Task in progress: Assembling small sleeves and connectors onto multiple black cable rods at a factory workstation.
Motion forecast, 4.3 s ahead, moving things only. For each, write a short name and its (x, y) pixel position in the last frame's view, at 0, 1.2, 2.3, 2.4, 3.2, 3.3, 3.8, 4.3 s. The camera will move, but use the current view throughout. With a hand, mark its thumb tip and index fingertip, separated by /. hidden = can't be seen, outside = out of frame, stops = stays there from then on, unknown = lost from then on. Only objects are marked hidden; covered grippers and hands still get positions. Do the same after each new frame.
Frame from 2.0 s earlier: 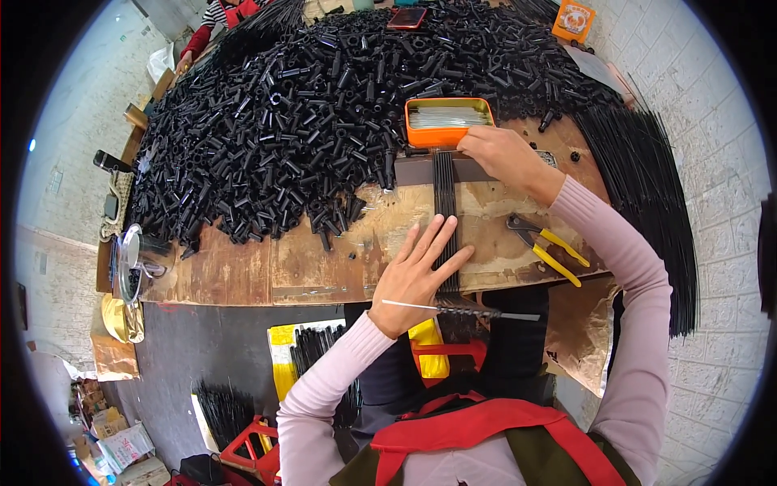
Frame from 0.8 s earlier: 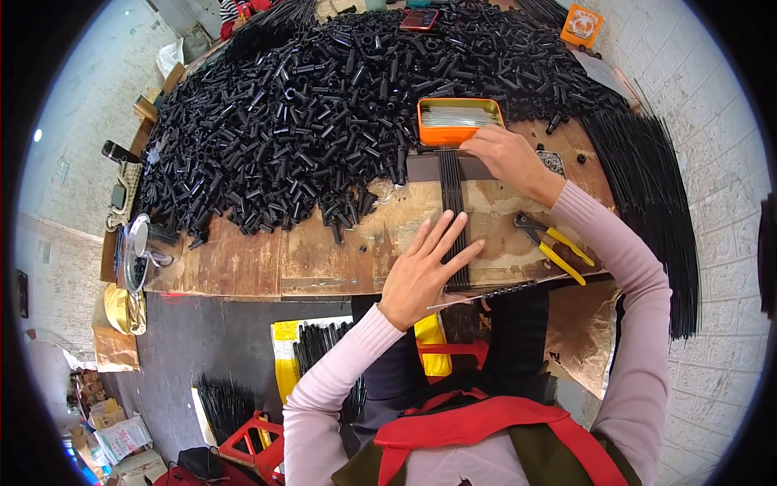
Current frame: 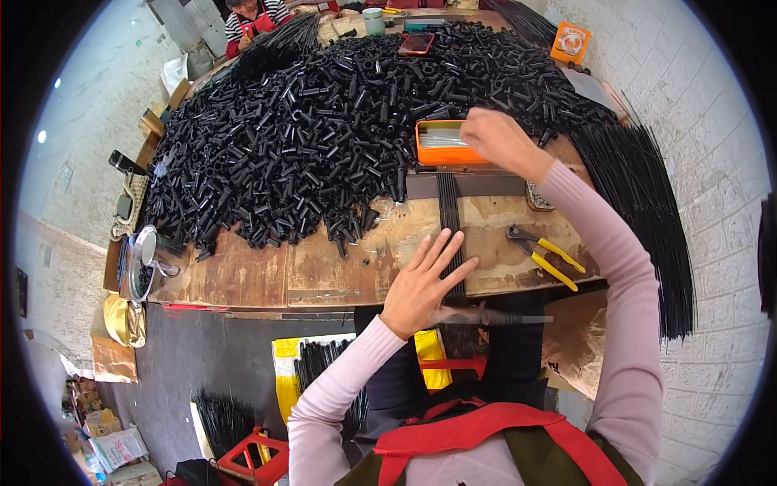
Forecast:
bundle of black rods: (452, 241) (454, 277) (453, 279) (453, 279) (501, 188) (516, 196) (474, 282) (504, 303)
thin metal wire: (498, 318) (469, 400) (472, 397) (472, 397) hidden hidden hidden hidden
left hand: (452, 301)/(478, 260) (438, 293)/(480, 261) unknown
right hand: (473, 139)/(468, 136) (480, 171)/(473, 165) (473, 168)/(468, 163) (473, 167)/(469, 162) (493, 261)/(479, 258) (552, 200)/(524, 191) (555, 276)/(554, 259) (520, 252)/(498, 286)

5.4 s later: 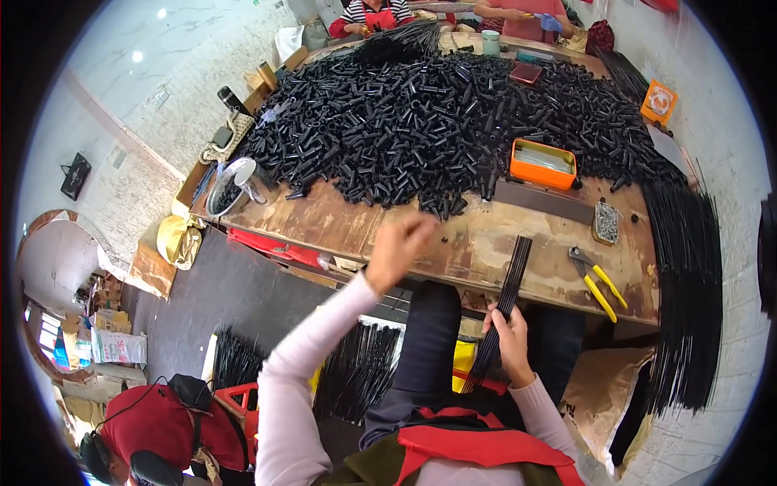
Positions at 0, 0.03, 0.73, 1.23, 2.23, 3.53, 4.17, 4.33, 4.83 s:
bundle of black rods: (503, 310) (502, 310) (508, 314) (504, 314) (474, 390) (468, 390) stops
black plastic sleeve: hidden hidden hidden hidden (406, 294) (421, 319) (412, 322) (416, 322) (422, 322)
small black connector: hidden hidden hidden hidden (430, 277) (437, 293) (445, 308) (450, 308) (455, 311)
left hand: (431, 228)/(435, 224) (425, 209)/(429, 206) (329, 147)/(322, 142) (427, 224)/(440, 217) (433, 284)/(441, 278) (441, 299)/(446, 295) (439, 317)/(449, 312) (444, 319)/(452, 313) (448, 320)/(457, 314)
right hand: (494, 312)/(491, 309) (492, 312)/(489, 309) (501, 316)/(496, 314) (498, 310)/(492, 308) (470, 366)/(468, 360) (460, 366)/(459, 361) stops

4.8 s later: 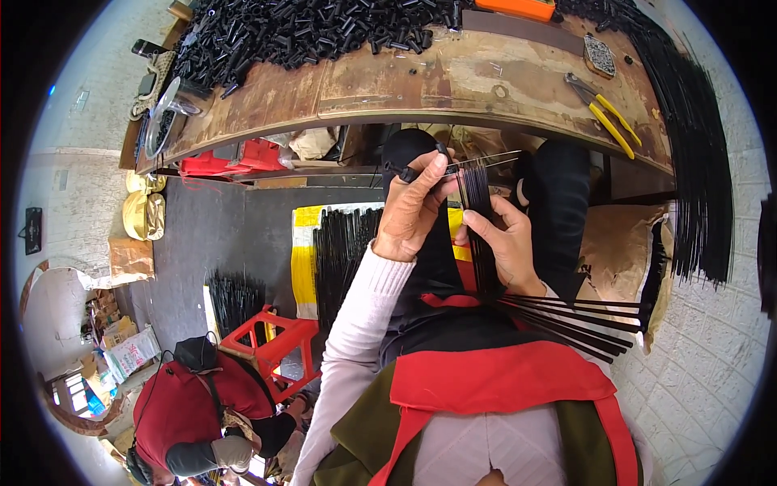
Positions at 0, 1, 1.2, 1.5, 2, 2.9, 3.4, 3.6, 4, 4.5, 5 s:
black plastic sleeve: (403, 173) (404, 185) (406, 183) (408, 183) (411, 185) (430, 192) (442, 131) (434, 132) (449, 137) stops
small black connector: (441, 151) (443, 157) (447, 159) (449, 159) (451, 158) (462, 171) (460, 175) (461, 171) (455, 171) hidden hidden
left hand: (435, 162)/(444, 155) (442, 180)/(442, 161) (446, 180)/(444, 162) (447, 181)/(446, 161) (447, 181)/(454, 162) (457, 188)/(479, 182) (479, 123)/(496, 115) (478, 131)/(498, 141) (460, 143)/(482, 133) (455, 155)/(448, 141) (458, 154)/(450, 138)

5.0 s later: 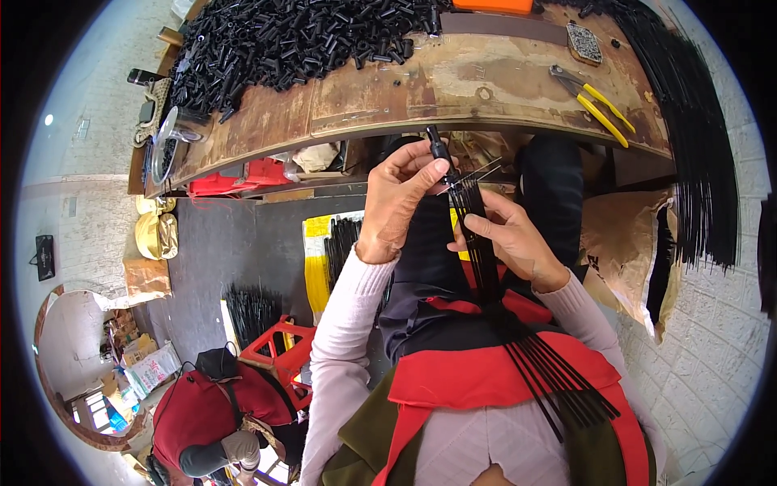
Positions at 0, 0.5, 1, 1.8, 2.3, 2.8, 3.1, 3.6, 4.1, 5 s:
bundle of black rods: (481, 255) (481, 255) (477, 255) (477, 252) (434, 238) (430, 212) (433, 208) (428, 215) (423, 222) (428, 194)
black plastic sleeve: (438, 148) (441, 156) (439, 163) (440, 155) (404, 163) (403, 147) (404, 146) (396, 155) (391, 156) (428, 126)
thin metal wire: (471, 179) (472, 179) (470, 180) (472, 175) (448, 182) (446, 163) (448, 161) (442, 162) (431, 163) hidden
left hand: (444, 163)/(438, 147) (443, 177)/(431, 149) (435, 193)/(427, 193) (445, 194)/(445, 170) (420, 202)/(416, 175) (415, 182)/(416, 154) (419, 184)/(419, 152) (415, 202)/(414, 160) (404, 186)/(403, 160) (457, 177)/(442, 164)
right hand: (468, 220)/(453, 199) (469, 219)/(454, 201) (466, 221)/(450, 206) (466, 213)/(451, 202) (447, 224)/(442, 203) (443, 203)/(435, 195) (445, 201)/(440, 194) (440, 206)/(438, 201) (436, 206)/(432, 198) (457, 193)/(460, 175)

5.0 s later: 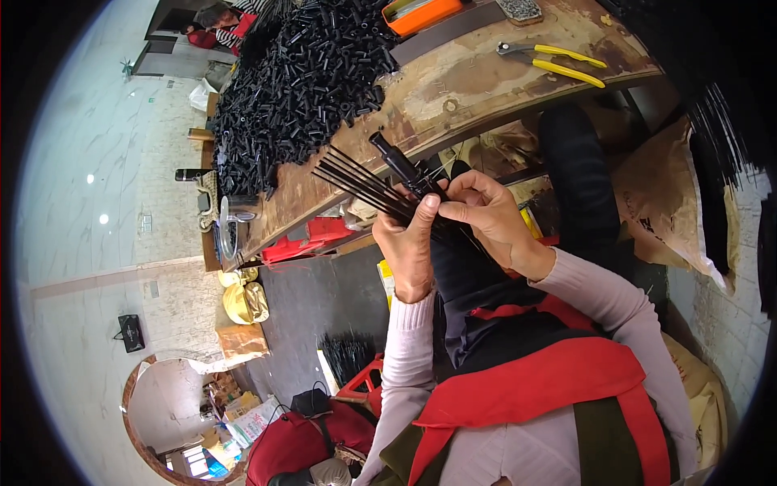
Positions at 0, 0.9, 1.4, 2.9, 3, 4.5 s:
bundle of black rods: (419, 216) (412, 206) (420, 220) (440, 190) (441, 189) (463, 229)
yellow-handled pliers: (543, 57) (543, 57) (543, 57) (538, 62) (537, 61) (547, 220)
black plastic sleeve: (397, 160) (401, 161) (401, 176) (433, 165) (434, 164) (466, 183)
left hand: (435, 194)/(423, 186) (446, 186)/(436, 178) (448, 198)/(439, 187) (464, 190)/(471, 186) (465, 189)/(471, 180) (498, 223)/(515, 195)
right hand: (446, 207)/(445, 190) (455, 197)/(453, 193) (458, 205)/(458, 205) (555, 77)/(554, 50) (557, 76)/(556, 50) (563, 234)/(549, 202)

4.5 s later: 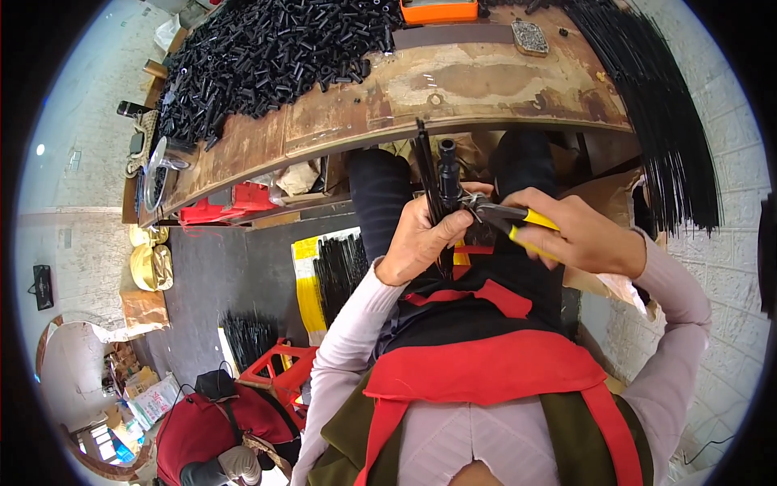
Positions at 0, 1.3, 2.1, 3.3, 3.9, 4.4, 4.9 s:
bundle of black rods: (435, 213) (426, 212) (425, 198) (427, 203) stops
yellow-handled pliers: (516, 221) (500, 225) (496, 206) (507, 195) (507, 193) (516, 202) (513, 207)
black plastic sleeve: (449, 170) (435, 172) (430, 157) (435, 161) (437, 159) (444, 165) (438, 169)
left hand: (476, 213)/(488, 193) (454, 211)/(461, 213) (458, 193)/(461, 194) (458, 198)/(458, 201) (461, 199)/(459, 195) (471, 208)/(475, 188) (474, 207)/(478, 182)
right hand: (529, 237)/(519, 207) (501, 249)/(510, 257) (500, 230)/(516, 235) (530, 205)/(504, 162) (523, 218)/(517, 178) (538, 207)/(528, 169) (549, 219)/(531, 174)

